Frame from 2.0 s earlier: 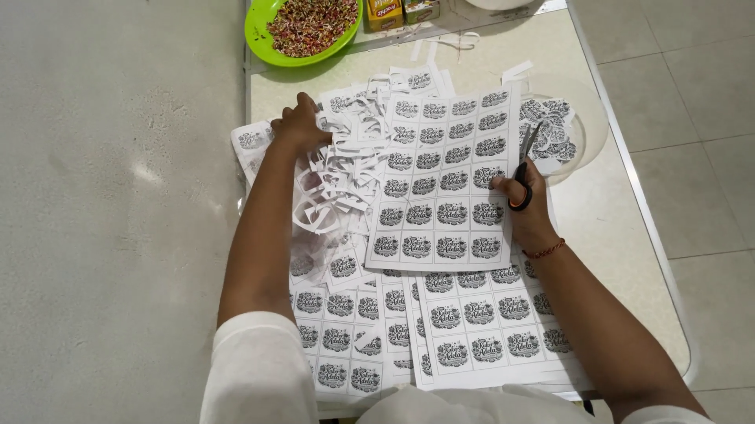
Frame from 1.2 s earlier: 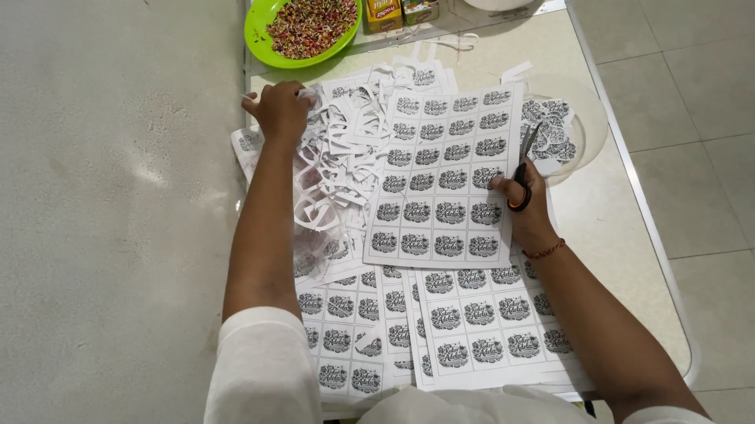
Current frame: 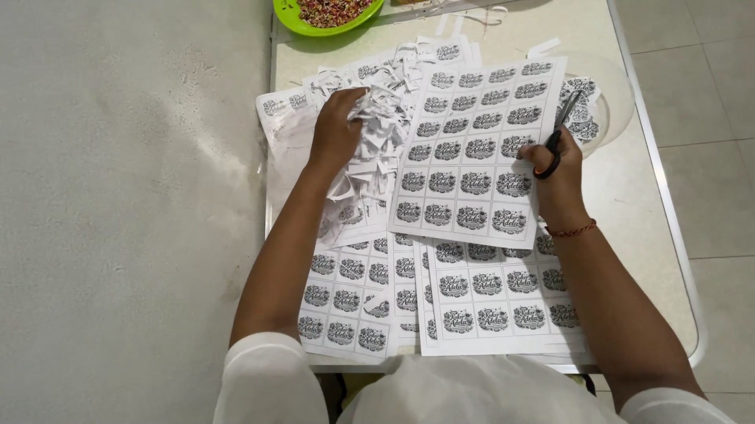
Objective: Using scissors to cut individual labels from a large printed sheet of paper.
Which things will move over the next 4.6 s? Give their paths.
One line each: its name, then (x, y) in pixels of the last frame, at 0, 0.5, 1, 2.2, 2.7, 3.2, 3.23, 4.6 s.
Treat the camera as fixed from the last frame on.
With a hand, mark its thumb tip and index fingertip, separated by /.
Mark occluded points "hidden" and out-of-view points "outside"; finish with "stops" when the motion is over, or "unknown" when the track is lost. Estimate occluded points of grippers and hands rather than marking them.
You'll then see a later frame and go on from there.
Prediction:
black and orange scissors: (556, 137) (572, 116) (572, 136) (562, 149) (539, 154) (567, 158) (565, 159) (473, 261)
printed label sheet: (475, 151) (496, 150) (483, 142) (433, 155) (451, 166) (492, 137) (491, 137) (458, 142)
pile of white paper scraps: (376, 133) (341, 120) stops
left hand: (356, 120)/(365, 91) (416, 168)/(404, 146) (412, 177)/(407, 158) (372, 185)/(377, 169) (375, 185)/(389, 170) (420, 225)/(427, 193) (422, 224)/(427, 193) (408, 209)/(372, 165)
right hand: (524, 150)/(535, 138) (532, 139)/(544, 123) (528, 159)/(540, 133) (532, 147)/(540, 148) (500, 166)/(519, 160) (520, 151)/(544, 142) (519, 152)/(541, 143) (477, 268)/(471, 284)

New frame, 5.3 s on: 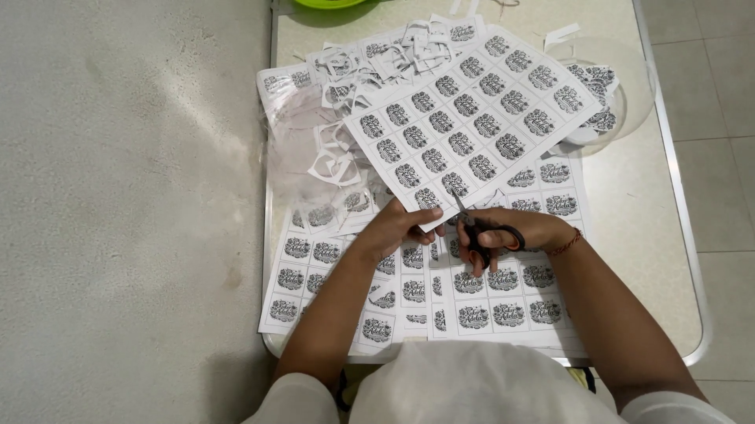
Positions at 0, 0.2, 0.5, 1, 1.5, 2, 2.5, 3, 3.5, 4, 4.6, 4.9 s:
black and orange scissors: (471, 225) (470, 227) (469, 227) (470, 228) (470, 228) (470, 227) (470, 226) (469, 219) (463, 207) stops
printed label sheet: (471, 122) (467, 122) (465, 121) (464, 120) (464, 120) (463, 119) (463, 118) (464, 114) stops
left hand: (442, 214)/(440, 214) (443, 215)/(440, 216) (442, 215)/(440, 217) (440, 215)/(439, 217) (440, 214)/(439, 216) (440, 214)/(439, 217) (440, 213)/(439, 215) (435, 179)/(431, 188) (435, 179)/(422, 181) (431, 169)/(417, 170) (428, 176)/(423, 174) (434, 179)/(426, 179)
right hand: (476, 237)/(465, 245) (470, 242)/(463, 245) (469, 241)/(465, 245) (466, 251)/(464, 247) (465, 251)/(466, 246) (467, 256)/(466, 245) (469, 258)/(468, 245) (462, 249)/(465, 238) (453, 218)/(458, 232) (452, 213)/(456, 221) (450, 221)/(459, 225) (448, 224)/(458, 225)

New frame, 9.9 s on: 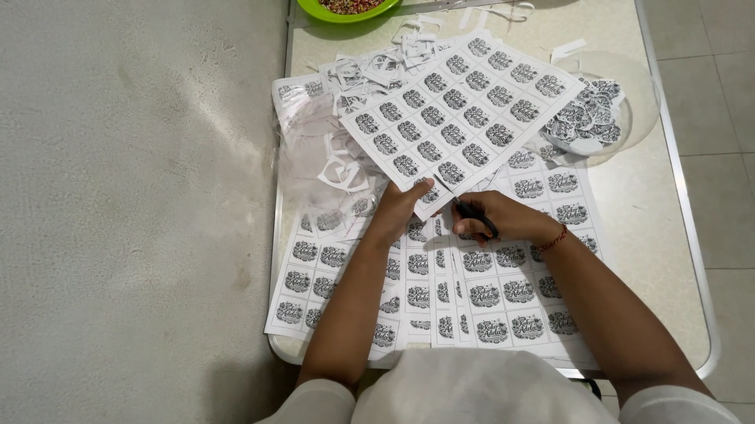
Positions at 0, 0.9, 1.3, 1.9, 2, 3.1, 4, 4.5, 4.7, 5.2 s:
printed label sheet: (460, 119) (462, 118) (460, 116) (467, 92) (476, 92) (500, 108) (501, 126) (499, 122) stops
left hand: (438, 176)/(425, 168) (430, 173)/(428, 176) (421, 173)/(416, 178) (417, 166)/(411, 162) (415, 165)/(415, 164) (418, 166)/(422, 172) (426, 171)/(415, 163) (423, 171)/(418, 163) stops
right hand: (451, 228)/(458, 226) (454, 227)/(461, 224) (454, 232)/(463, 229) (453, 230)/(458, 229) (453, 234)/(453, 214) (450, 211)/(449, 206) (434, 221)/(442, 228) (429, 223)/(446, 223) stops

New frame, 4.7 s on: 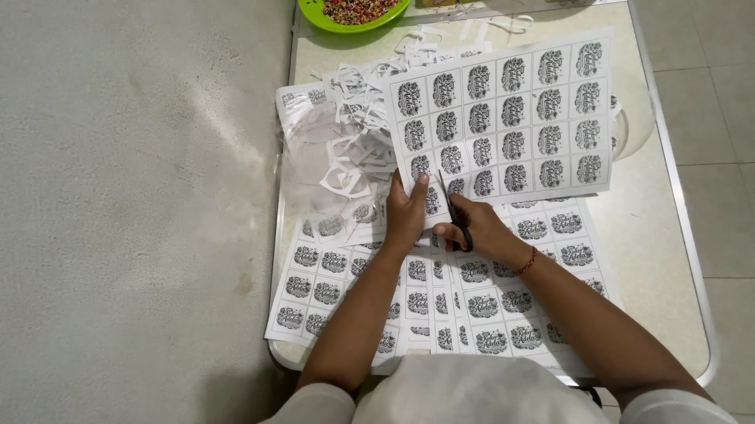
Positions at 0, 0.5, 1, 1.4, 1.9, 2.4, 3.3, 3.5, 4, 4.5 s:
printed label sheet: (498, 130) (496, 127) (495, 127) (494, 127) (492, 126) (497, 133) (502, 136) (502, 137) (502, 137) (499, 146)

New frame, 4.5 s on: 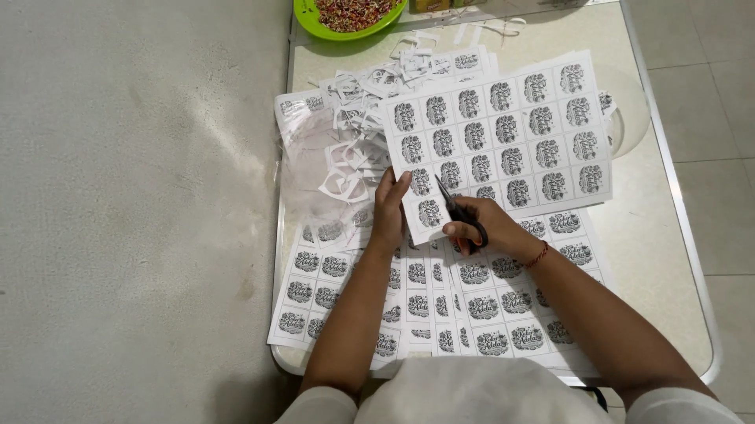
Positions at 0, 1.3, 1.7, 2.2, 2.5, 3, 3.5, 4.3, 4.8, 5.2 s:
printed label sheet: (494, 146) (497, 152) (499, 152) (498, 152) (497, 153) (494, 153) (495, 153) (503, 157) stops
left hand: (411, 173)/(415, 159) (425, 187)/(413, 163) (427, 185)/(414, 162) (425, 186)/(412, 161) (426, 186)/(413, 162) (427, 185)/(414, 163) (425, 186)/(413, 163) (432, 194)/(418, 163) stops
right hand: (439, 227)/(453, 232) (433, 222)/(452, 223) (429, 225)/(451, 223) (430, 227)/(451, 223) (428, 227)/(449, 222) (430, 227)/(451, 222) (428, 225)/(450, 222) (424, 221)/(449, 220) (428, 224)/(450, 219) (423, 227)/(447, 221)

